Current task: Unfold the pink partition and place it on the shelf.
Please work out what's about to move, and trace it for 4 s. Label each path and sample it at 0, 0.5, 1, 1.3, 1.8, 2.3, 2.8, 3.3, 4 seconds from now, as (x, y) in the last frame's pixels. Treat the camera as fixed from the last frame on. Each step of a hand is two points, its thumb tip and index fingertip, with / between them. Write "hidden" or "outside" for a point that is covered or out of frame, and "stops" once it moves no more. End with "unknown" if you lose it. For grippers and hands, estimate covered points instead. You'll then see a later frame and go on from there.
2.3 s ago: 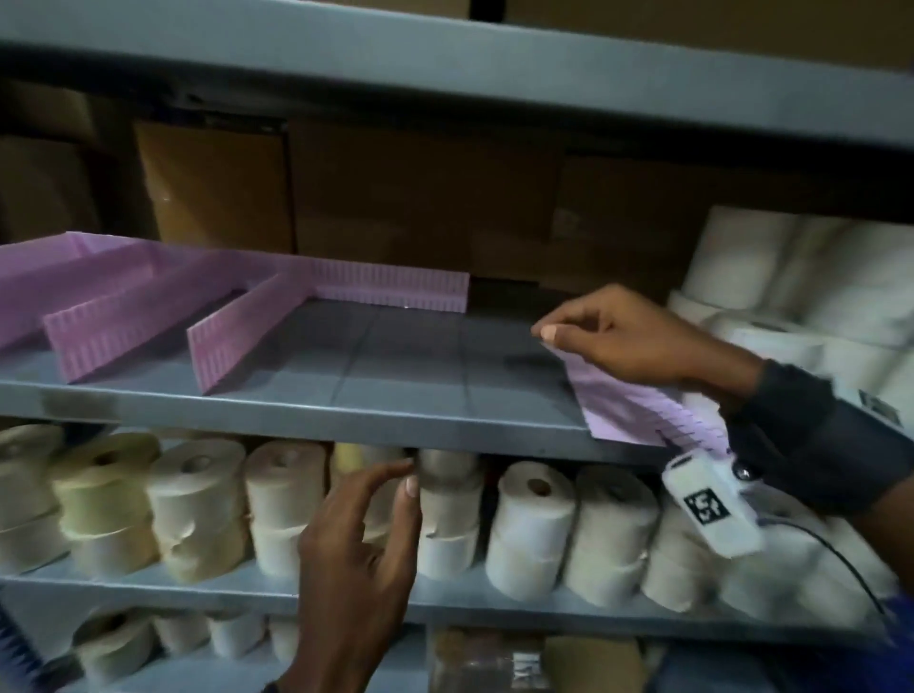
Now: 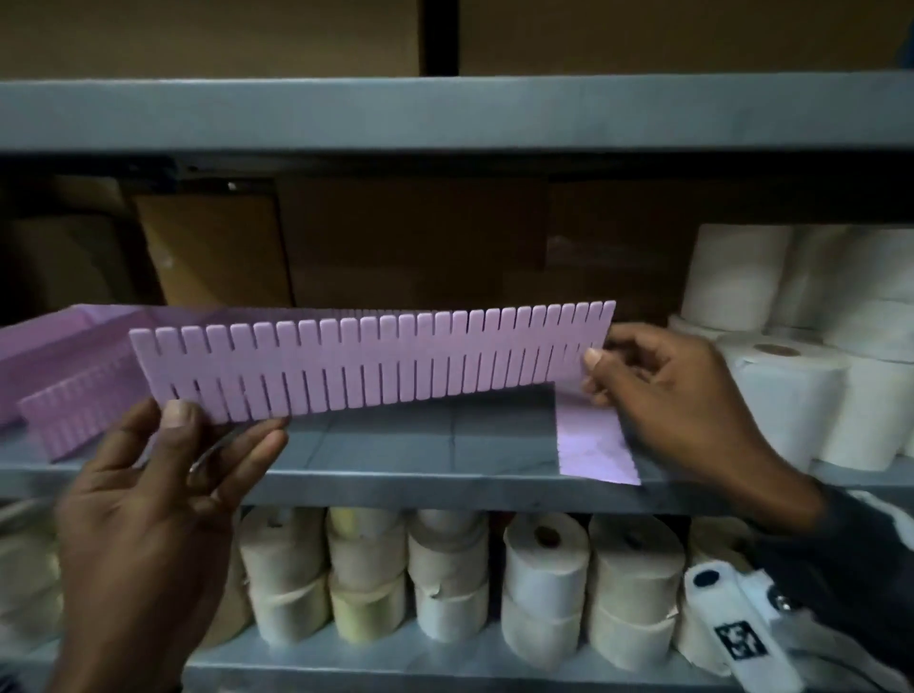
pink slotted divider strip: (378, 360) (290, 298) (300, 314) (299, 322) (300, 330) (310, 348) (334, 376) (337, 383) (335, 386)
right hand: (589, 357)/(577, 334) (449, 261)/(452, 224) (399, 273)/(396, 232) (380, 280)/(377, 257) (370, 282)/(369, 266) (372, 295)/(366, 295) (394, 315)/(374, 311) (383, 315)/(379, 319) (388, 322)/(366, 308)

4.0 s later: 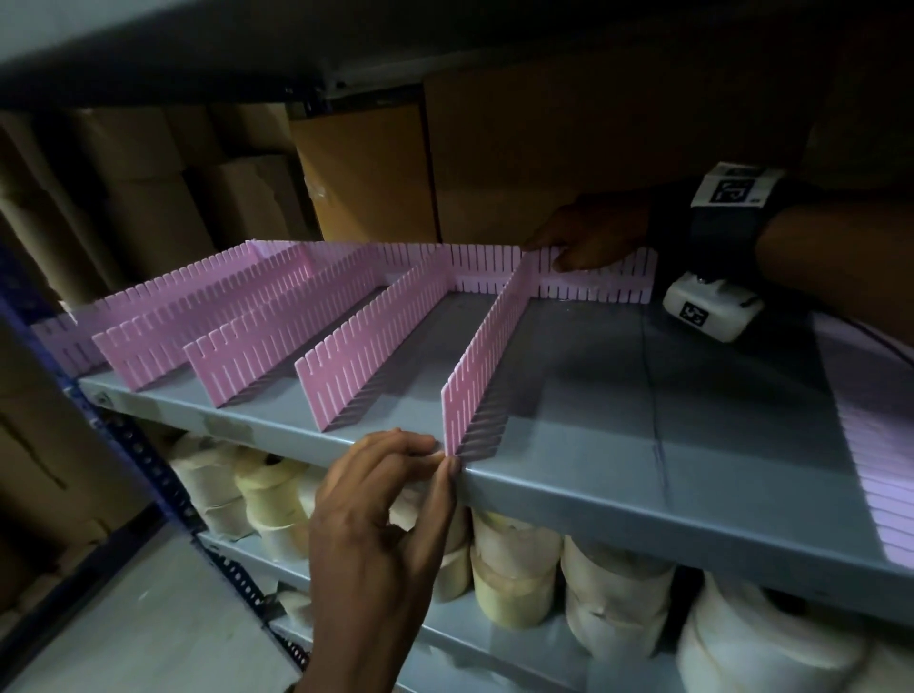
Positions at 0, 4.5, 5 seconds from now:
pink slotted divider strip: (871, 436) (564, 325) (698, 361)
right hand: (552, 262)/(524, 244) (674, 258)/(644, 231) (675, 224)/(653, 218)

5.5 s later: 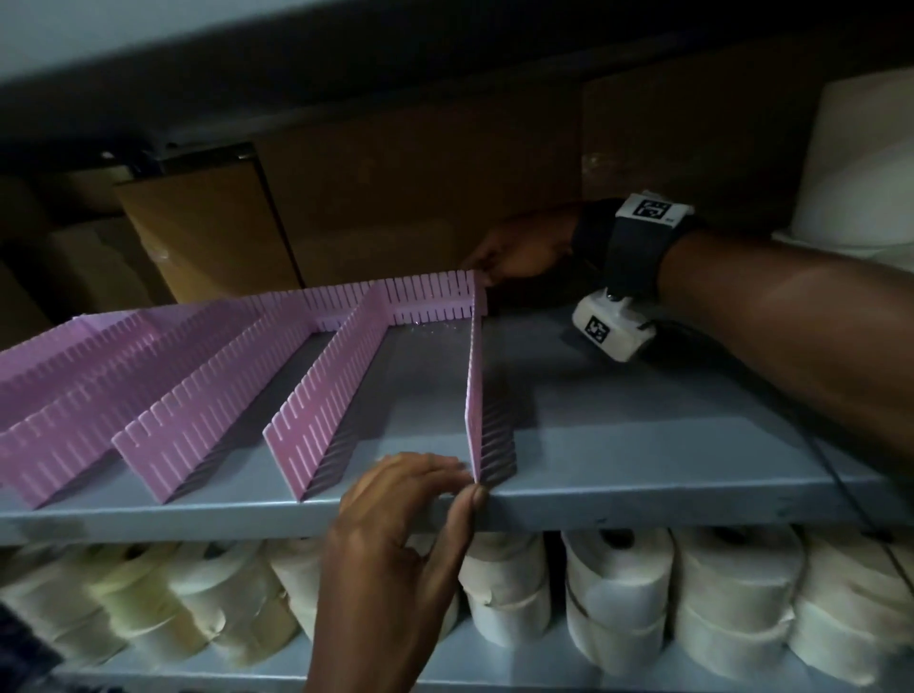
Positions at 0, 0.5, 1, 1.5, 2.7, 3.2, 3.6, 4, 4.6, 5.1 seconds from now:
pink slotted divider strip: (476, 379) (490, 380) (522, 342) stops
left hand: (477, 492)/(476, 486) (476, 495)/(474, 492) (397, 544)/(404, 525) outside outside outside outside outside outside outside
right hand: (481, 277)/(469, 280) (490, 280)/(473, 272) (439, 231)/(423, 192) outside (58, 311)/(71, 313) (65, 313)/(74, 313) stops

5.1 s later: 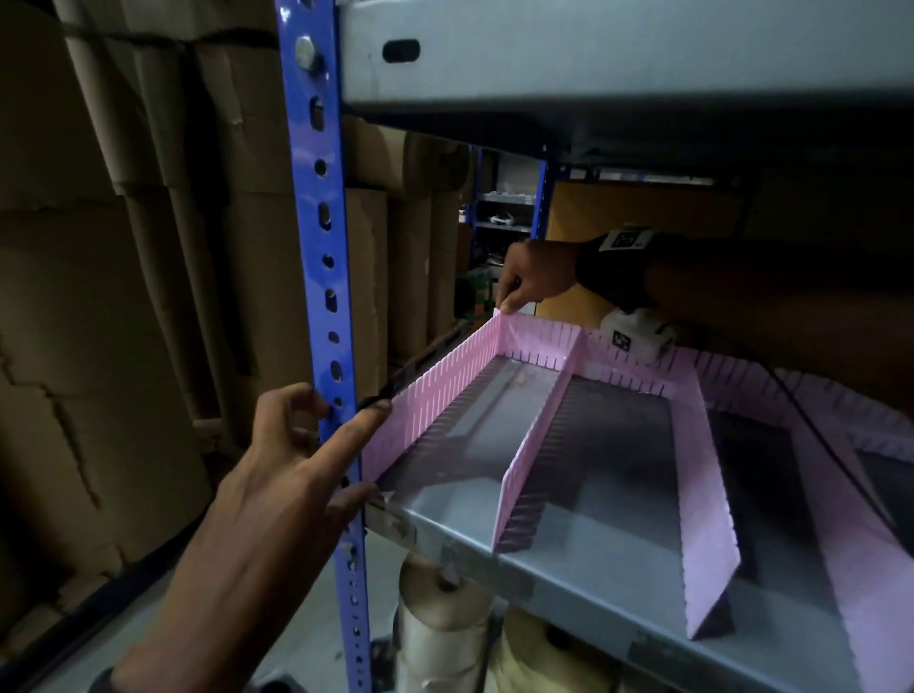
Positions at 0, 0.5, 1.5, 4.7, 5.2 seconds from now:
left hand: (360, 540)/(372, 421) (357, 530)/(371, 413) (505, 561)/(490, 539) (714, 641)/(699, 652) (714, 650)/(689, 641)
right hand: (502, 306)/(502, 305) (505, 308)/(503, 307) (581, 324)/(573, 321) (699, 355)/(690, 344) (769, 295)/(797, 292)

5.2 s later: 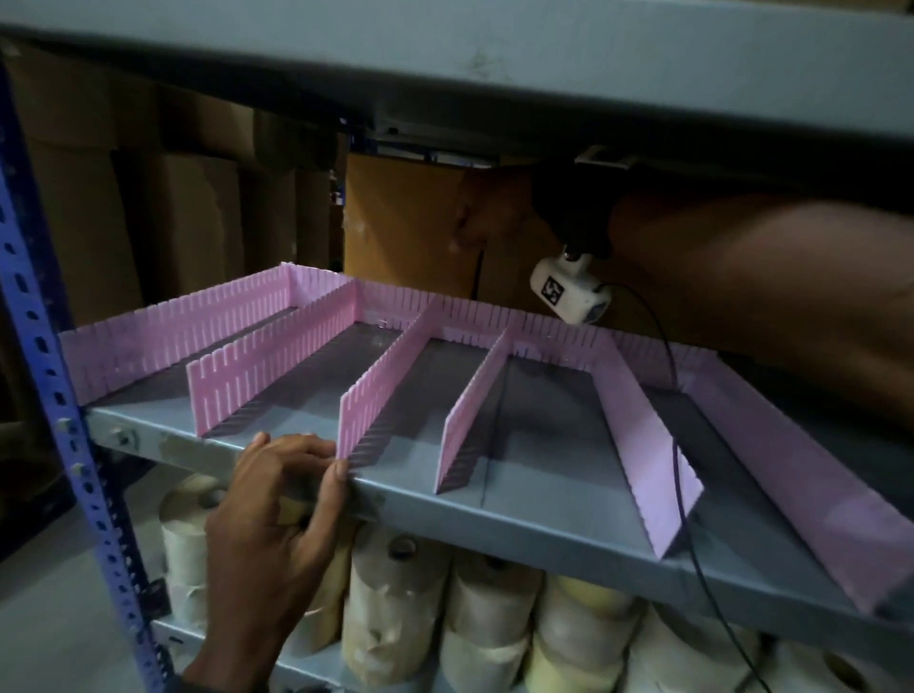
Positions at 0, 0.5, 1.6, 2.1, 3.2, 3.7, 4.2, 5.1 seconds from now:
pink slotted divider strip: (640, 429) (640, 429) (640, 429) (640, 429) (640, 429) (640, 429) (640, 429) (610, 425)
pink slotted divider strip: (474, 404) (474, 404) hidden (478, 401) (492, 400) (503, 405) stops
left hand: (336, 466)/(331, 469) (443, 494)/(430, 473) unknown
right hand: (460, 243)/(473, 239) (531, 286)/(530, 272) unknown

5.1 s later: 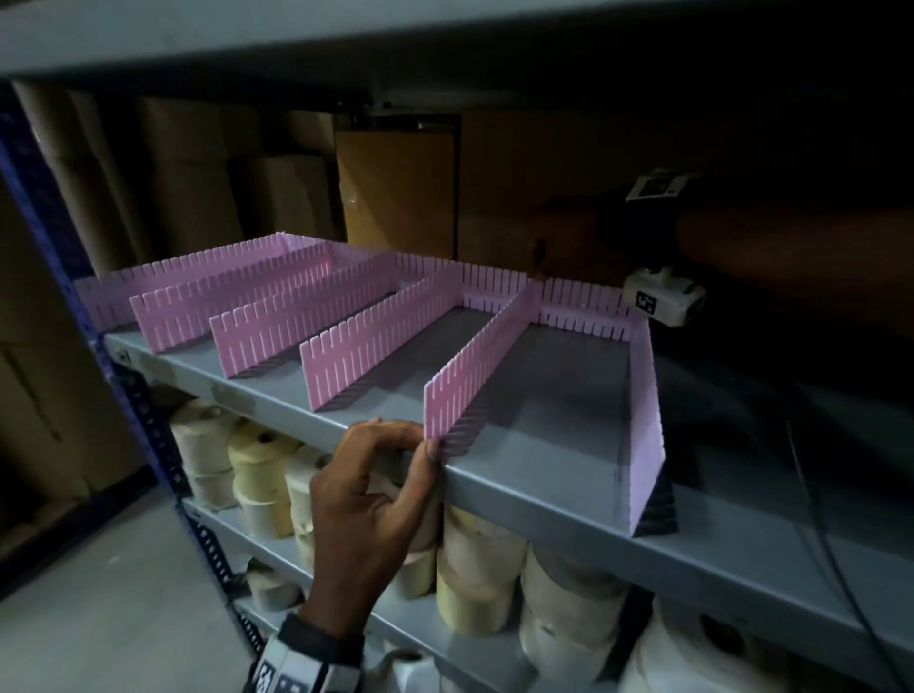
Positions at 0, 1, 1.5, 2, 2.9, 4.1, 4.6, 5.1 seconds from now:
pink slotted divider strip: (646, 414) (646, 414) (646, 414) (642, 400) (630, 406) (629, 404) (614, 413) (614, 413)
left hand: (429, 444)/(424, 448) (430, 455)/(430, 464) (429, 460)/(429, 454) (627, 513)/(591, 490) (615, 523)/(603, 530) (603, 525)/(605, 526) (372, 627)/(430, 603) (412, 608)/(423, 500)
right hand: (532, 272)/(531, 255) (546, 270)/(541, 269) (577, 248)/(572, 249) (658, 286)/(645, 290) (649, 287)/(643, 285) (659, 294)/(639, 288) outside/(877, 301) (566, 662)/(609, 560)

